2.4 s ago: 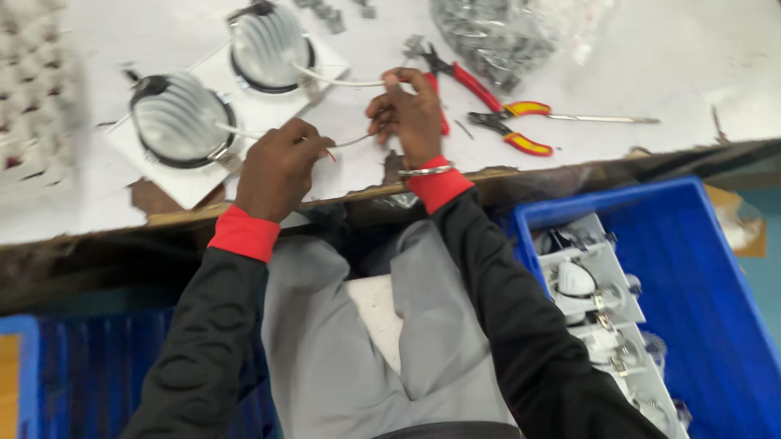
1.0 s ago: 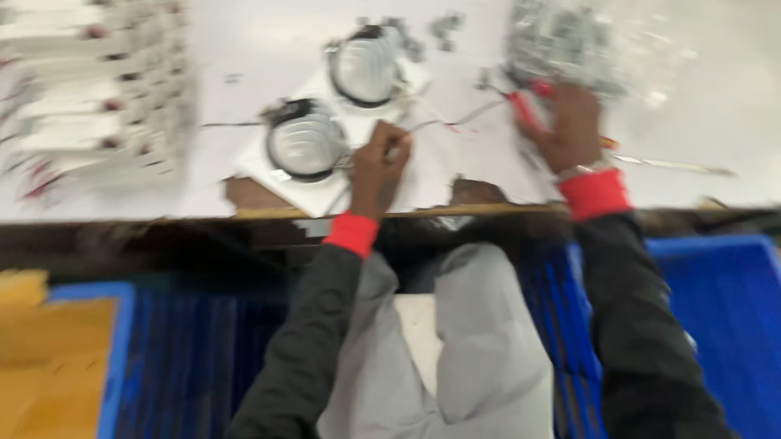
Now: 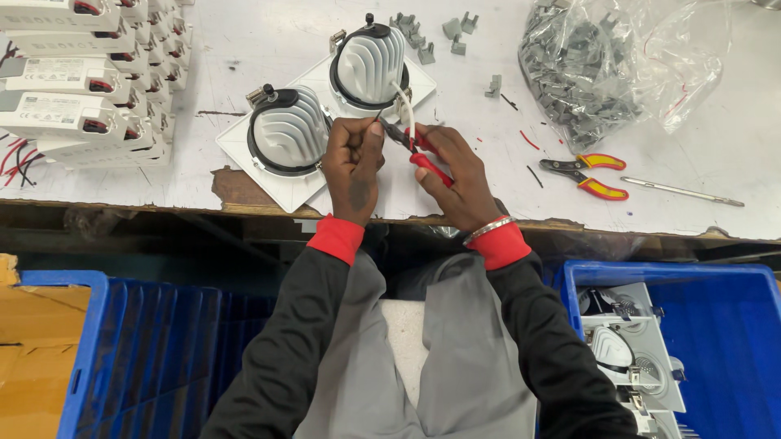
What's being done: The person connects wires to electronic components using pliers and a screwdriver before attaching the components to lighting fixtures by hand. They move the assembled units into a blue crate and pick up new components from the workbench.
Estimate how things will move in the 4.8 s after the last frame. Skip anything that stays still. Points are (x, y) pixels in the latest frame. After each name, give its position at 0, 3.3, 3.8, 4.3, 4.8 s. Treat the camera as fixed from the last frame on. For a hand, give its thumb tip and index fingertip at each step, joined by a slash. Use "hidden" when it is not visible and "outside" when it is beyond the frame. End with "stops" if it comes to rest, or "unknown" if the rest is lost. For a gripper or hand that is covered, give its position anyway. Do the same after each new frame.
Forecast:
red-handled cutting pliers: (417, 150) hidden hidden (443, 134) (443, 134)
white lamp cable with red and black leads: (332, 127) hidden hidden hidden (330, 144)
right hand: (417, 170)/(419, 126) outside outside (674, 357)/(720, 353) (462, 181)/(475, 151)

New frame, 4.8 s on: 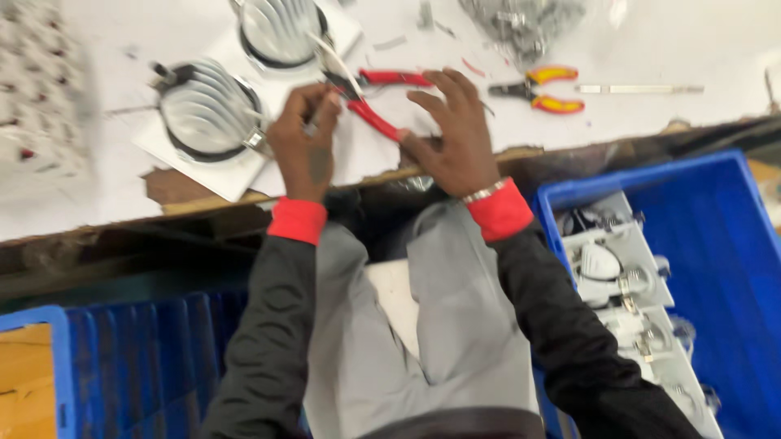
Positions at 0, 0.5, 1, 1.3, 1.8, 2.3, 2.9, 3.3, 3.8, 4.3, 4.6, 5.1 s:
yellow and red wire stripper: (536, 90) (536, 90) (543, 99) (537, 96) (365, 161) (359, 119) (363, 131) (352, 139) (355, 118) (358, 124) stops
white lamp cable with red and black leads: (265, 124) (286, 116) (291, 123) (286, 121) (269, 121) (257, 114) (263, 121) (256, 122) stops
left hand: (335, 96)/(329, 90) (355, 105)/(345, 99) (348, 107)/(345, 106) (346, 101)/(340, 99) (320, 101)/(317, 102) (307, 96)/(305, 100) (313, 102)/(313, 101) (303, 99)/(302, 100) (301, 98)/(300, 103) (306, 102)/(304, 110) (308, 106)/(305, 111) (313, 108)/(309, 113)
right hand: (410, 138)/(417, 103) (407, 130)/(419, 87) (534, 119)/(552, 109) (539, 104)/(528, 95) (350, 186)/(358, 168) (343, 154)/(352, 116) (345, 158)/(383, 143) (333, 163)/(366, 153) (342, 153)/(358, 126) (343, 155)/(370, 137) (345, 154)/(369, 140) (350, 150)/(371, 139)

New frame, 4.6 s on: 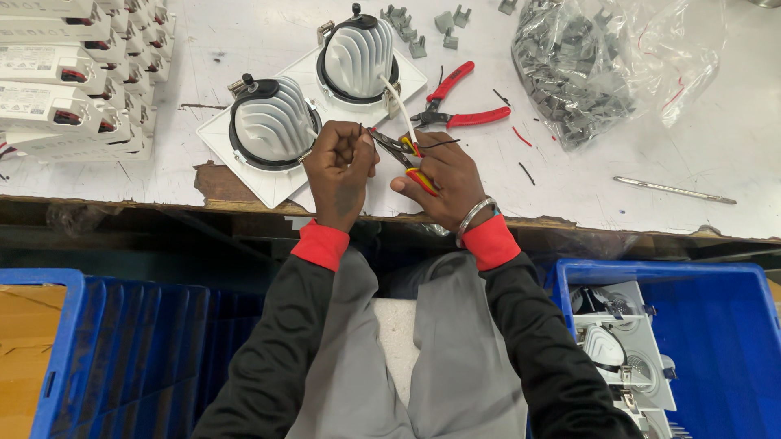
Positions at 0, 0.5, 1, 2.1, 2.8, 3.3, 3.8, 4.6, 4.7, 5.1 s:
yellow and red wire stripper: (411, 162) (412, 165) (415, 165) (436, 155) (425, 152) (428, 157) (429, 160) (464, 152) (470, 165) (479, 147)
left hand: (367, 135)/(364, 138) (372, 137)/(367, 141) (374, 138)/(368, 143) (385, 143)/(357, 158) (383, 139)/(381, 132) (385, 139)/(383, 133) (386, 140)/(382, 136) (389, 148)/(384, 143) (386, 144)/(386, 139) (390, 150)/(389, 147)
right hand: (392, 186)/(417, 176) (397, 182)/(418, 176) (401, 182)/(421, 178) (426, 157)/(433, 159) (409, 171)/(434, 175) (414, 171)/(434, 175) (416, 172)/(434, 179) (451, 163)/(473, 168) (456, 175)/(482, 172) (422, 166)/(423, 150)

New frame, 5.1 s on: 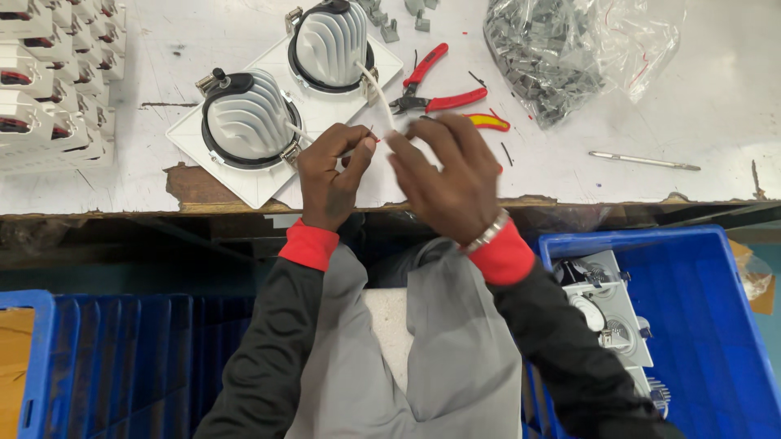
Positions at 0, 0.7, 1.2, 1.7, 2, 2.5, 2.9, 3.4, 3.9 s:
left hand: (370, 141)/(369, 138) (363, 151)/(367, 150) (365, 155)/(367, 151) (369, 153)/(370, 148) (372, 158)/(373, 152) stops
right hand: (405, 156)/(405, 139) (387, 170)/(383, 145) (383, 165)/(387, 156) (382, 162)/(389, 148) (392, 162)/(390, 160) (399, 170)/(403, 162) (389, 169)/(385, 172) (385, 163)/(384, 165) (387, 169)/(390, 166)

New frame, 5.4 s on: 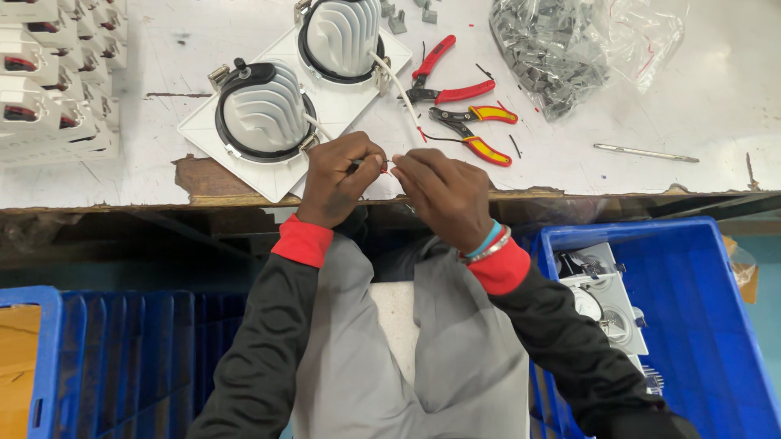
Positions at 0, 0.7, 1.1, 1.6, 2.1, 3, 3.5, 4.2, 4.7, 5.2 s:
yellow and red wire stripper: (472, 127) (472, 127) (472, 127) (472, 127) (472, 127) (472, 127) (472, 127) (480, 126) (496, 128) (489, 139)
white lamp cable with red and black leads: (322, 129) (320, 132) (319, 130) (318, 131) (318, 130) (316, 129) (305, 136) stops
white lamp cable with red and black leads: (400, 88) (400, 88) (400, 88) (400, 88) (400, 88) (400, 88) (400, 88) (382, 87) (383, 86) (379, 80)
left hand: (376, 157)/(377, 164) (376, 164)/(376, 170) (377, 166)/(374, 172) (375, 165)/(373, 171) (375, 165)/(374, 171) (376, 163)/(375, 169) (389, 139)/(402, 116) (402, 110)/(401, 103) (400, 110)/(398, 107) (390, 95)/(388, 86)
right hand: (397, 171)/(400, 158) (400, 179)/(405, 166) (398, 179)/(394, 177) (394, 170)/(391, 177) (395, 179)/(400, 170) (397, 163)/(391, 174) (469, 138)/(489, 113) (454, 147)/(473, 110) (460, 138)/(477, 121) (469, 114)/(433, 66)

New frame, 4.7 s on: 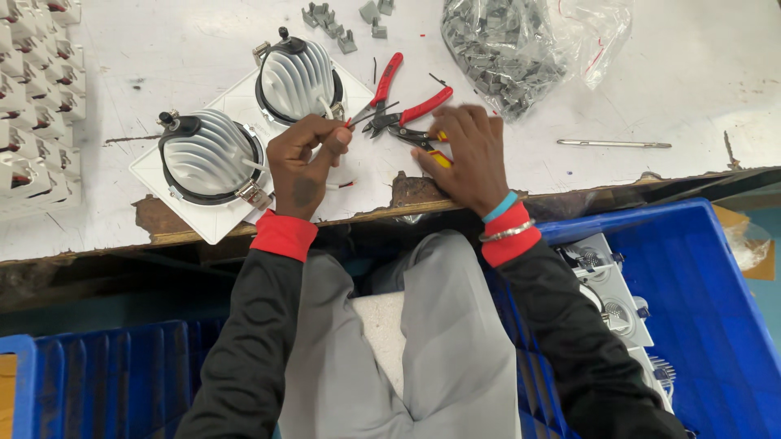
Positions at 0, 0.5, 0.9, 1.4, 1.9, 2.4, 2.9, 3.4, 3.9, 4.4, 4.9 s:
red-handled cutting pliers: (395, 110) (400, 105) (444, 101) (354, 159) (362, 156) (362, 157) (439, 107) (448, 120) stops
yellow and red wire stripper: (433, 144) (416, 160) (416, 160) (416, 160) (416, 160) (416, 160) (416, 160) (416, 160) (432, 158) (455, 131) (375, 163)
white lamp cable with red and black leads: (328, 112) (322, 107) (320, 107) (315, 105) (319, 105) (319, 108) (312, 106) (314, 116) (325, 122) (323, 120) (326, 112)
left hand: (346, 133)/(346, 130) (333, 121)/(331, 112) (327, 121)/(332, 119) (323, 123)/(326, 118) (330, 126)/(329, 119) (332, 130)/(331, 123) (329, 129)/(329, 120) (320, 132)/(310, 129) (335, 146)/(330, 142) (335, 151)/(337, 143) (324, 137)/(328, 130)
right hand: (418, 151)/(431, 134) (429, 125)/(386, 83) (446, 117)/(423, 66) (353, 177)/(347, 132) (352, 166)/(349, 142) (354, 163)/(354, 154) (422, 112)/(444, 80) (401, 138)/(409, 123) (412, 162)/(431, 154) (475, 95)/(455, 135) (368, 177)/(393, 172)

